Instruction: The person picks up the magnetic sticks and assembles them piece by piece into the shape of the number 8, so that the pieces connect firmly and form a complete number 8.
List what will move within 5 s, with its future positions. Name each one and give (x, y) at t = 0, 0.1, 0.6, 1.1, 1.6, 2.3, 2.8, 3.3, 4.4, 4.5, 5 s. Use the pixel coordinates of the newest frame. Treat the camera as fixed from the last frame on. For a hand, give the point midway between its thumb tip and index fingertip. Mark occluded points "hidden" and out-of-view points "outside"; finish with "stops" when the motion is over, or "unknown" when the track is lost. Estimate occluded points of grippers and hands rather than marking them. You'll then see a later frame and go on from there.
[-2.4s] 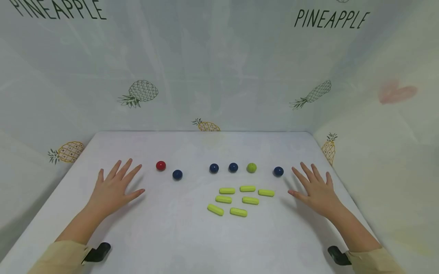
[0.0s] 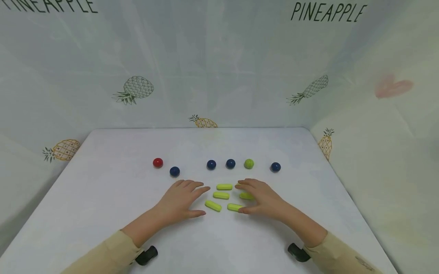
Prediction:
yellow-green magnetic stick: (213, 205) (213, 205) (213, 205) (213, 205) (211, 204) (191, 194) (177, 187) (168, 183) (163, 179) stops
left hand: (207, 204) (208, 205) (211, 209) (210, 209) (208, 207) (188, 197) (172, 192) (164, 187) (158, 183) stops
right hand: (238, 201) (236, 203) (230, 208) (228, 209) (224, 204) (209, 193) (196, 187) (185, 181) (172, 173) stops

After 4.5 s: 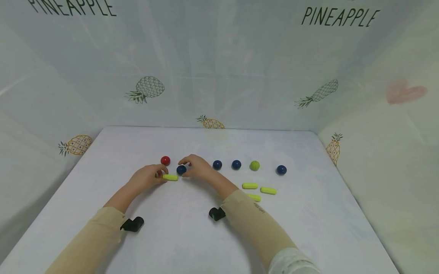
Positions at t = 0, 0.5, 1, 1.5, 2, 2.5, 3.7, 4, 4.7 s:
left hand: (165, 180) (165, 179) (165, 180) (165, 179) (166, 178) (166, 177) (165, 164) (164, 165) (162, 171)

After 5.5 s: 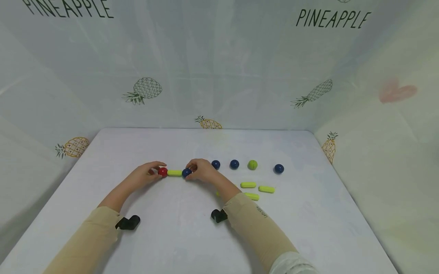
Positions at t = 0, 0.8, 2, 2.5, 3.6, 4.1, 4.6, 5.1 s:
yellow-green magnetic stick: (175, 173) (180, 171) (192, 167) stops
dark blue magnetic ball: (187, 174) (192, 171) (203, 163) stops
red magnetic ball: (163, 172) (168, 171) (180, 169) stops
yellow-green magnetic stick: (218, 193) (218, 193) (222, 194) (222, 195) (196, 187) (187, 185) (185, 182) (183, 180)
left hand: (162, 173) (167, 172) (181, 171) (183, 173) (180, 170) stops
right hand: (185, 176) (200, 180) (219, 199) (219, 200) (191, 187) (183, 185) (182, 181) (181, 179)

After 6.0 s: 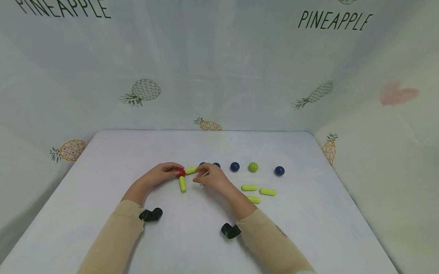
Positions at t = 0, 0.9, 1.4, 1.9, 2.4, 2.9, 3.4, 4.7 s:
dark blue magnetic ball: (216, 166) (216, 168) (216, 168) (216, 166) (210, 172) (203, 178) (197, 185) (188, 195)
right hand: (194, 178) (213, 170) (213, 170) (213, 169) (207, 174) (200, 181) (193, 187) (186, 199)

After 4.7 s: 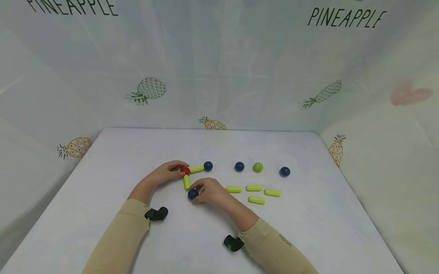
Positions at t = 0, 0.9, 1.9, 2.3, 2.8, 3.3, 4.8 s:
yellow-green magnetic stick: (197, 169) (197, 169) (198, 169) (200, 168) (204, 166) stops
dark blue magnetic ball: (208, 166) (208, 166) (210, 167) (212, 168) (216, 167) stops
red magnetic ball: (185, 171) (185, 171) (186, 170) (189, 168) (193, 165) stops
yellow-green magnetic stick: (233, 190) (233, 190) (233, 190) (233, 190) (233, 190) (235, 190) (221, 187)
left hand: (186, 172) (186, 172) (187, 171) (189, 169) (192, 167) stops
right hand: (190, 199) (190, 197) (202, 191) (215, 189) (226, 191) (231, 193) (218, 190)

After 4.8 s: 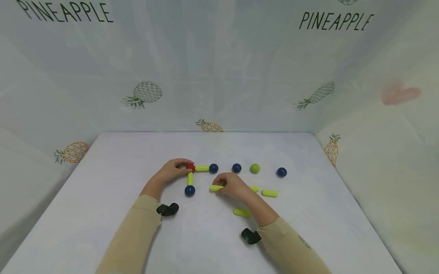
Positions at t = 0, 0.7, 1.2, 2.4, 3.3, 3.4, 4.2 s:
yellow-green magnetic stick: (217, 188) (208, 189) (204, 189) stops
right hand: (215, 192) (205, 192) (201, 192) (199, 193) (215, 185) (218, 184) (233, 173)

